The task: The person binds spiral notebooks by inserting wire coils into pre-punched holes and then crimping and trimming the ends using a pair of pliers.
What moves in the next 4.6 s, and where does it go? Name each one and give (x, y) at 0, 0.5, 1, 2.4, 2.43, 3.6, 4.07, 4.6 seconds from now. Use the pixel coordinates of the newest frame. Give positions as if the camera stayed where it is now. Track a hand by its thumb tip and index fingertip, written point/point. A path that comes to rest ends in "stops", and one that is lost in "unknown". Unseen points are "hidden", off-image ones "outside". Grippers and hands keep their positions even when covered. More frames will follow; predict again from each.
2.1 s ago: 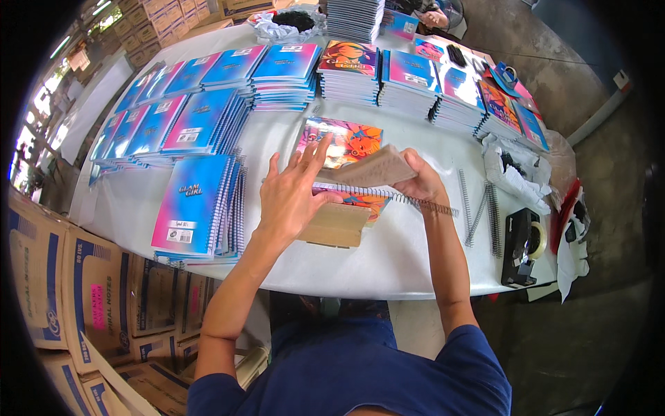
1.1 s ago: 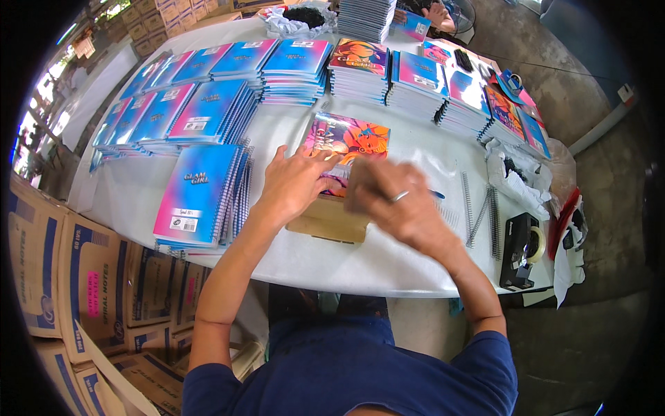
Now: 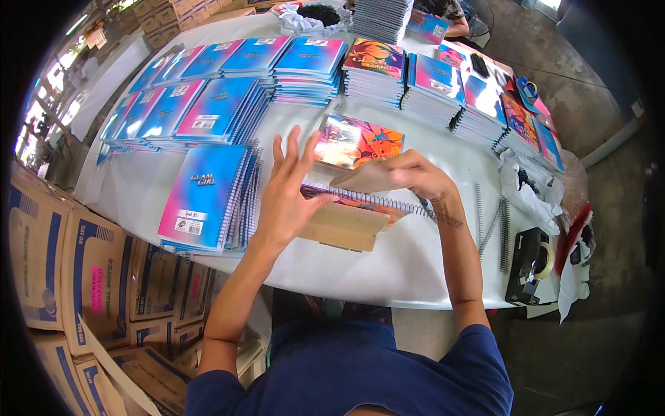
Glam Girl notebook: (355, 202) (343, 199) (344, 197) (343, 186) (340, 180) (324, 185) (322, 178) (253, 173)
brown leather pad: (364, 177) (328, 178) (312, 169) (430, 156) (439, 163) (452, 179) stops
blue-handled pliers: (426, 206) (426, 206) (426, 206) (426, 206) (426, 206) (373, 242) (410, 204) (422, 204)
black wire coil: (379, 201) (357, 196) (350, 191) (348, 174) (344, 162) (366, 203) (323, 170) (249, 137)
left hand: (330, 201)/(310, 134) (312, 192)/(278, 144) (305, 187)/(275, 145) (298, 141)/(312, 128) (296, 128)/(308, 117) (347, 219)/(354, 187) (300, 185)/(301, 140) (160, 161)/(187, 97)
right hand: (368, 185)/(357, 181) (356, 174)/(342, 174) (333, 169)/(325, 167) (431, 164)/(434, 158) (437, 169)/(441, 163) (367, 254)/(368, 230) (412, 216)/(407, 205) (316, 206)/(318, 154)

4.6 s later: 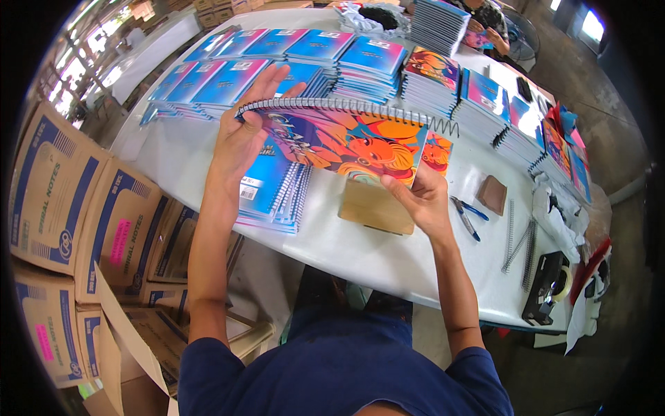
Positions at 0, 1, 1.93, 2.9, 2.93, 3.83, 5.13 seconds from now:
Glam Girl notebook: (338, 142) (261, 164) stops
Glam Girl notebook: (437, 152) (411, 149) (397, 184) (380, 178) (379, 178) (380, 179) (403, 194)
brown leather pad: (492, 194) (492, 194) (492, 194) (492, 194) (492, 194) (492, 194) (470, 205)
black wire coil: (348, 107) (294, 171) (231, 156) hidden hidden hidden hidden
black wire coil: (510, 227) (510, 227) (510, 227) (509, 201) (489, 196) (483, 208) (469, 219)
left hand: (247, 111)/(275, 63) (253, 131)/(256, 98) (371, 178)/(347, 138) (445, 200)/(454, 158) (447, 198)/(457, 161) (445, 205)/(451, 179) (441, 220)/(464, 160)
right hand: (380, 188)/(391, 141) (443, 167)/(449, 174) (419, 220)/(431, 191) (493, 198)/(492, 191) (483, 199)/(483, 191) (463, 209)/(462, 201) (491, 213)/(470, 200)

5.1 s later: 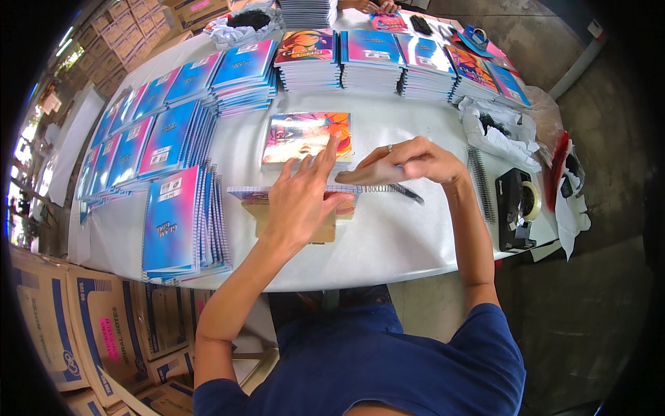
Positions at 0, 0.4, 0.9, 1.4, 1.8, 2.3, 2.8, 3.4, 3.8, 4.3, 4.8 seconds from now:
brown leather pad: (369, 174) (376, 160) (380, 162) (384, 164) (386, 174) (361, 177) (355, 170) (323, 175) (315, 173) (290, 173) (267, 172)
black wire coil: (374, 188) (394, 189) (367, 186) (392, 194) (389, 200) (387, 193) (373, 192) (366, 186) (353, 190) (337, 185) (308, 187)
left hand: (351, 200)/(340, 132) (350, 196)/(350, 155) (354, 195)/(349, 166) (349, 202)/(350, 170) (367, 212)/(370, 164) (349, 205)/(336, 136) (334, 202)/(319, 135) (318, 200)/(301, 135) (306, 199)/(285, 135) (290, 199)/(267, 135) (268, 194)/(218, 154)
right hand: (394, 173)/(370, 167) (381, 173)/(375, 160) (367, 188)/(369, 180) (372, 195)/(367, 188) (399, 188)/(377, 169) (368, 180)/(358, 176) (382, 161)/(358, 167) (336, 174)/(341, 174) (338, 162)/(331, 169) (314, 152)/(313, 164) (286, 165)/(294, 171)

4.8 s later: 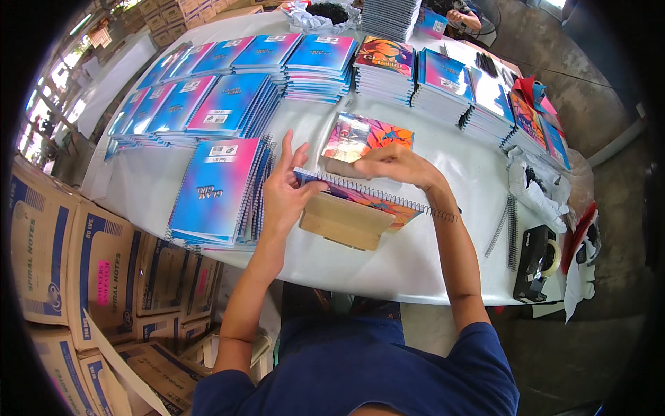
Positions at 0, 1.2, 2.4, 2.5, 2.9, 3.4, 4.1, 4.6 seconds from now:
Glam Girl notebook: (359, 198) (323, 144) (339, 168) (290, 147) (198, 185) stops
Glam Girl notebook: (369, 138) (369, 138) (369, 138) (369, 138) (369, 138) (384, 139) (379, 197) (353, 197)
brown leather pad: (345, 167) (470, 183) stops
blue-handled pliers: hidden (434, 204) (408, 212) (422, 183) (440, 200) stops
black wire coil: (374, 193) (333, 111) (341, 160) (288, 129) (231, 187) stops
left hand: (329, 188)/(289, 132) (273, 113)/(279, 83) (319, 179)/(323, 136) (272, 159)/(266, 105) (230, 247)/(225, 200) (313, 180)/(296, 131) (330, 184)/(340, 151) (302, 201)/(268, 150)
right hand: (362, 166)/(360, 174) (435, 200)/(439, 186) (410, 211)/(402, 202) (425, 193)/(424, 185) (411, 159)/(423, 167) (416, 148)/(428, 148) (401, 225)/(410, 212) (436, 206)/(446, 189)

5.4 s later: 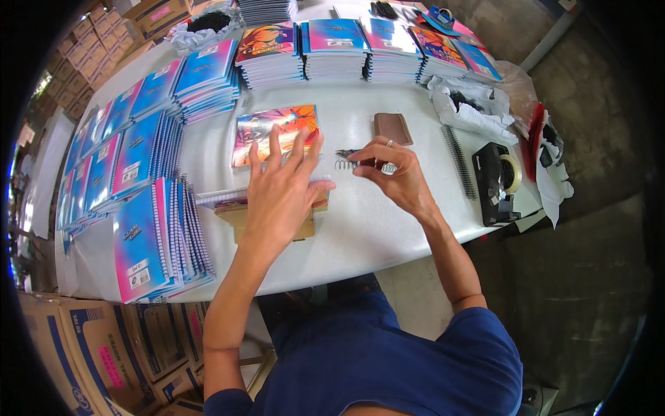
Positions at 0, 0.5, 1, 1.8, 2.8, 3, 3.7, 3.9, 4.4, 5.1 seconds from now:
Glam Girl notebook: (255, 201) (247, 201) (249, 205) (249, 198) (267, 200) (267, 199) (252, 197) (257, 195) (260, 193) (241, 190)
brown leather pad: (393, 128) (393, 128) (387, 129) (324, 165) (297, 162) (285, 161) (260, 160) (243, 172) (230, 174) (358, 120)
black wire coil: (364, 166) (353, 176) (364, 209) (356, 185) (334, 180) (323, 179) (286, 183) (276, 187) (272, 185) (251, 171)
left hand: (327, 185)/(318, 140) (323, 187)/(325, 153) (338, 208)/(340, 163) (313, 198)/(295, 127) (280, 198)/(253, 135) (276, 199)/(247, 135) (249, 196)/(181, 151) (242, 199)/(179, 164) (239, 198)/(179, 168) (201, 165)/(215, 147)
right hand: (357, 173)/(350, 160) (347, 184)/(342, 176) (386, 137)/(379, 120) (337, 169)/(324, 160) (306, 165)/(292, 162) (307, 152)/(287, 158) (287, 139)/(273, 155) (264, 158)/(257, 167) (236, 173)/(243, 170) (363, 128)/(364, 118)

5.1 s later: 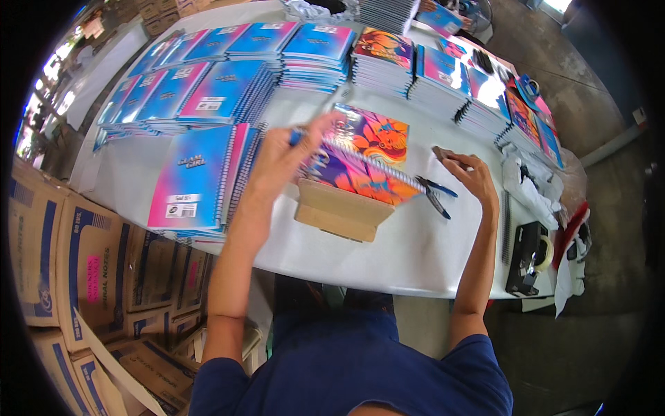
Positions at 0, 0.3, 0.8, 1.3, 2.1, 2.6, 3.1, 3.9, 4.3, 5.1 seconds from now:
Glam Girl notebook: (355, 174) (350, 139) (349, 166) (358, 162) (208, 191) (191, 173) (202, 173) stops
Glam Girl notebook: (371, 132) (371, 132) (371, 132) (371, 132) (371, 132) (371, 132) (368, 133) (368, 137) (396, 123) (386, 173)
brown leather pad: (447, 157) (478, 190) stops
blue-handled pliers: (434, 192) (434, 192) (402, 243) (419, 212) (439, 196) (439, 196) (439, 196) (439, 196) (439, 196) hidden
black wire coil: (366, 161) (374, 132) (390, 187) (365, 159) (196, 164) (157, 187) (166, 178) (169, 173) stops
left hand: (319, 132)/(328, 122) (332, 159)/(334, 105) (374, 214)/(387, 180) (333, 175)/(352, 137) (123, 214)/(131, 147) (170, 166)/(168, 145) (179, 155)/(164, 121) (313, 153)/(311, 111) (324, 131)/(293, 95) (339, 165)/(358, 125)
right hand: (447, 166)/(449, 157) (443, 196)/(447, 182) (388, 253)/(391, 228) (420, 219)/(413, 200) (269, 196)/(257, 148) (224, 211)/(216, 197) (391, 149)/(413, 147) (392, 143)/(411, 140) (434, 136)/(447, 141) (418, 198)/(418, 190)

